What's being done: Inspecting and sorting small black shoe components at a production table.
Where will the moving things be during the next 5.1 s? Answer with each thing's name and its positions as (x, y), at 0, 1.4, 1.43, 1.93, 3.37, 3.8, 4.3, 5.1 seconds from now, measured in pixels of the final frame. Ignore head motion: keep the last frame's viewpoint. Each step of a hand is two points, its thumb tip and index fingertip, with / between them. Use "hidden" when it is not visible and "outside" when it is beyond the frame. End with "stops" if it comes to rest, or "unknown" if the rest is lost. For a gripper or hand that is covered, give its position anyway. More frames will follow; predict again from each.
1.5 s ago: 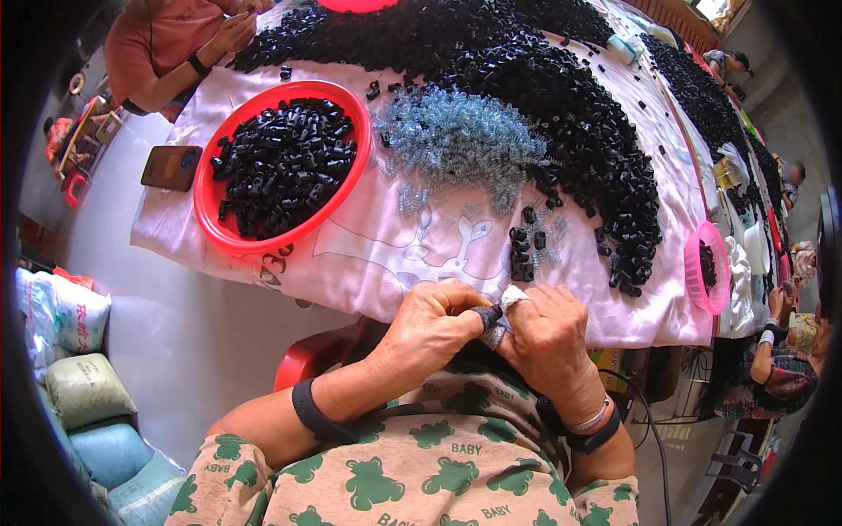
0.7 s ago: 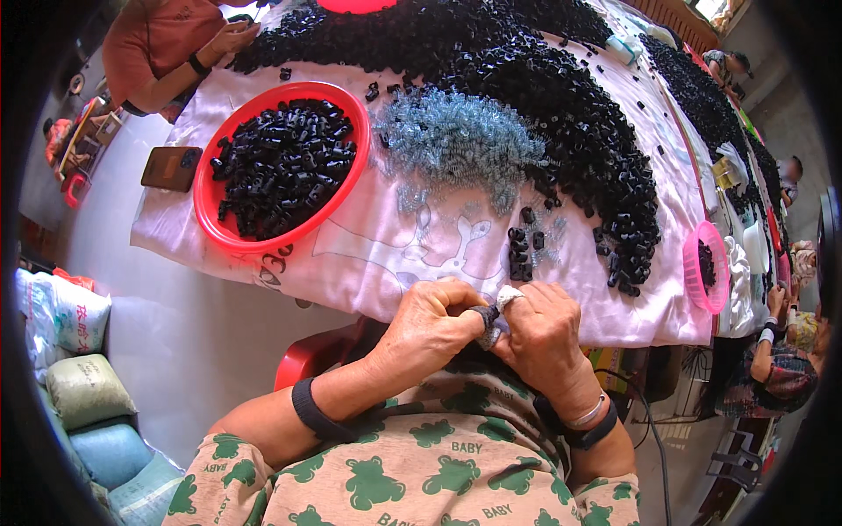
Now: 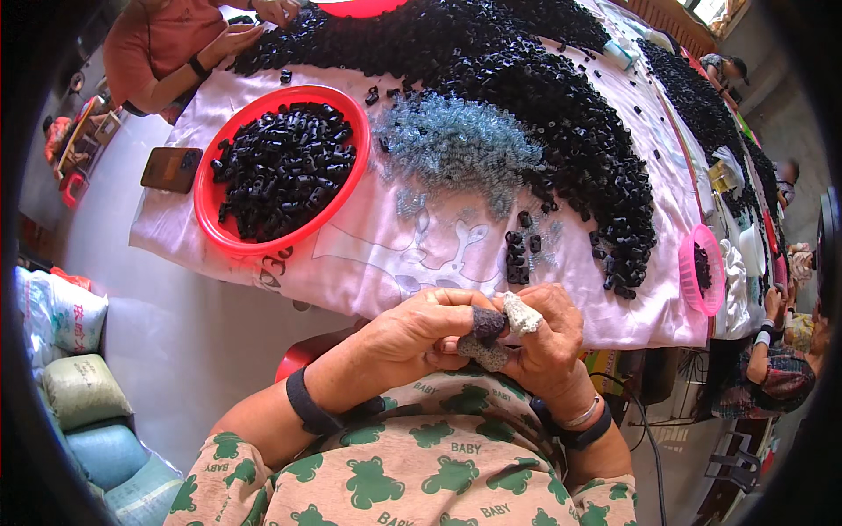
left hand: (490, 312)/(496, 318) (484, 314)/(497, 325) (482, 309)/(497, 322) (482, 316)/(497, 317) (478, 323)/(488, 325) (476, 323)/(488, 325) (487, 321)/(497, 323) (495, 316)/(500, 306)
right hand: (478, 338)/(504, 311) (494, 333)/(516, 329) (495, 331)/(518, 327) (492, 328)/(518, 324) (602, 266)/(597, 242) (591, 271)/(593, 259) (547, 288)/(567, 251) (508, 328)/(534, 259)

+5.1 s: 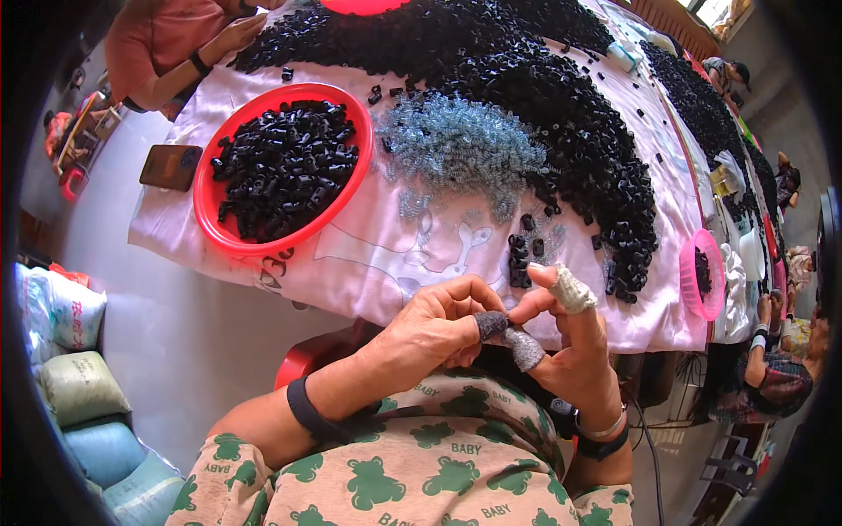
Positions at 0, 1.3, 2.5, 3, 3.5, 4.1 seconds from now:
small black plastic shell: (505, 323) (494, 314) (500, 321) (501, 321) (490, 309) (493, 304)
left hand: (499, 321)/(503, 310) (475, 329)/(503, 310) (491, 328)/(505, 314) (493, 326)/(504, 316) (487, 317)/(494, 304) (489, 314)/(497, 302)
right hand: (511, 332)/(538, 265) (575, 292)/(559, 268) (561, 288)/(560, 269) (561, 295)/(556, 272) (556, 290)/(564, 277) (575, 292)/(579, 277)

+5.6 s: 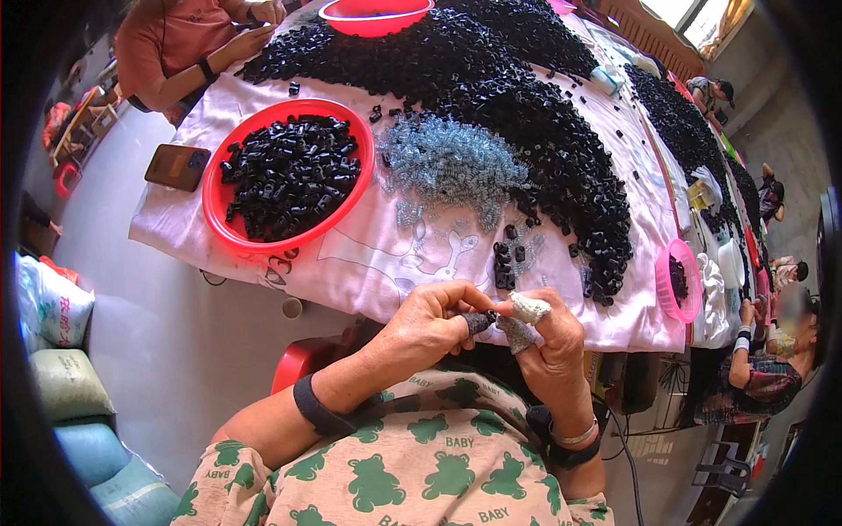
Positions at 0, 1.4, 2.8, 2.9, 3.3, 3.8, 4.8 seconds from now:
small black plastic shell: (488, 317) (462, 292) (463, 295) (463, 294) (464, 296) (461, 297) (458, 302)
left hand: (472, 324)/(495, 313) (451, 299)/(464, 287) (452, 300)/(464, 291) (455, 299)/(464, 291) (462, 297)/(463, 291) (456, 298)/(463, 294) (455, 302)/(458, 299)
right hand: (515, 331)/(503, 304) (600, 293)/(602, 279) (607, 285)/(602, 260) (604, 289)/(599, 264) (594, 290)/(585, 254) (622, 297)/(617, 283) (614, 276)/(651, 259)

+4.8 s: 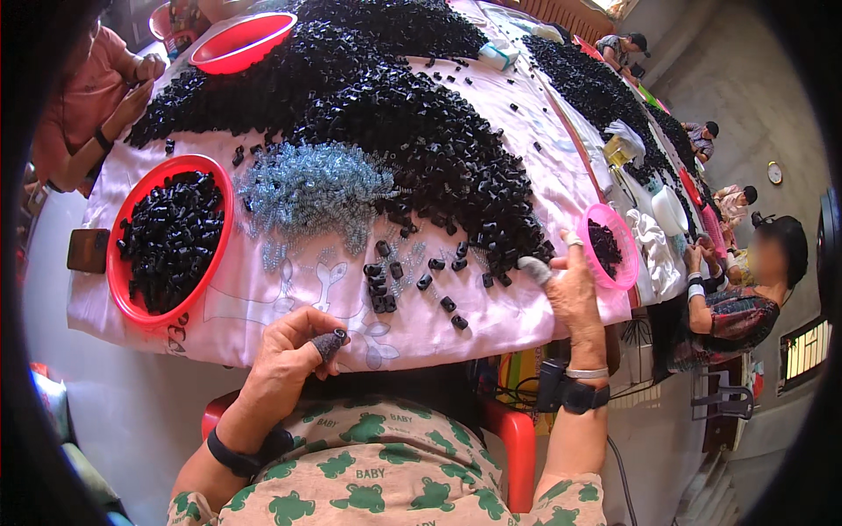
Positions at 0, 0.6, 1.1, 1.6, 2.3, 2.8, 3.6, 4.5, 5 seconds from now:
right hand: (522, 263)/(566, 232) (518, 196)/(532, 182) (541, 250)/(540, 237) (452, 262)/(444, 240) (537, 266)/(525, 245) (536, 273)/(531, 256) (592, 245)/(600, 237) (503, 271)/(503, 258) (495, 262)/(499, 252)

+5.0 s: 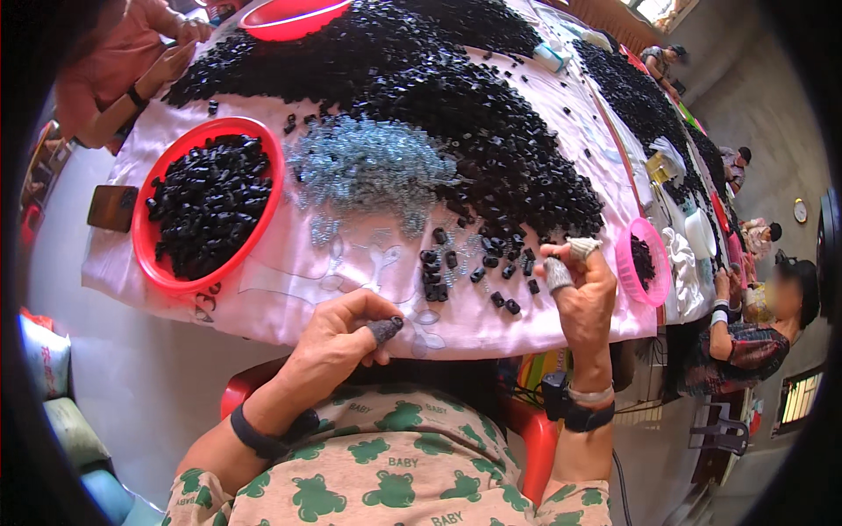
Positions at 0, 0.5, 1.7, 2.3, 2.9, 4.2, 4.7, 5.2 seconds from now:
small black plastic shell: (396, 322) (411, 328) (418, 332) (418, 332) (406, 323) (410, 324) (415, 327) (422, 336)
tiny black plastic insert: (547, 256) (434, 325) (428, 326) (423, 327) hidden hidden hidden hidden
left hand: (390, 326)/(399, 319) (404, 332)/(414, 323) (407, 334)/(421, 325) (410, 336)/(417, 327) (393, 328)/(402, 322) (397, 327)/(403, 321) (398, 340)/(415, 332) (406, 349)/(420, 346)
right hand: (547, 263)/(552, 254) (429, 340)/(434, 315) (433, 342)/(424, 306) (437, 344)/(426, 312) (413, 350)/(408, 309) (416, 342)/(417, 308) (416, 350)/(423, 307) (420, 350)/(435, 330)

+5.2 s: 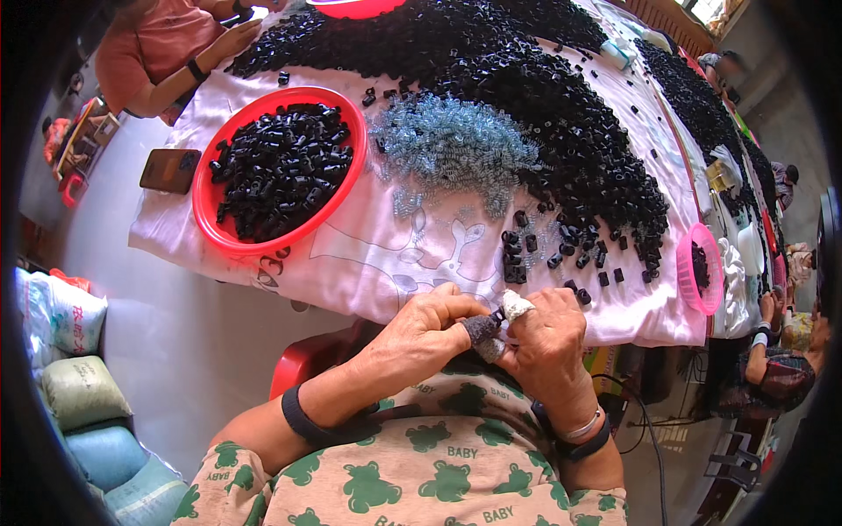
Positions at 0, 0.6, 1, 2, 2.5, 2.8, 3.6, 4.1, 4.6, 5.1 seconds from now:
small black plastic shell: (497, 317) (495, 331) (499, 340) (503, 333) (496, 328) (369, 196) hidden hidden hidden hidden
small black plastic shell: (583, 297) (583, 297) (583, 297) (583, 297) (583, 297) (583, 297) (583, 297) (522, 321) (491, 326) hidden
left hand: (481, 329)/(492, 328) (477, 339)/(488, 342) (467, 346)/(489, 347) (469, 297)/(493, 329) (480, 331)/(496, 330) (349, 210)/(365, 203) (474, 310)/(481, 315) (491, 328)/(494, 319) (485, 329)/(489, 319) (476, 325)/(485, 317)
right hand: (492, 332)/(511, 312) (492, 343)/(512, 337) (483, 351)/(513, 343) (480, 335)/(518, 336) (484, 339)/(514, 337) (507, 324)/(523, 328) (591, 306)/(601, 291) (534, 334)/(534, 312) (500, 345)/(497, 319) (507, 264)/(492, 236)

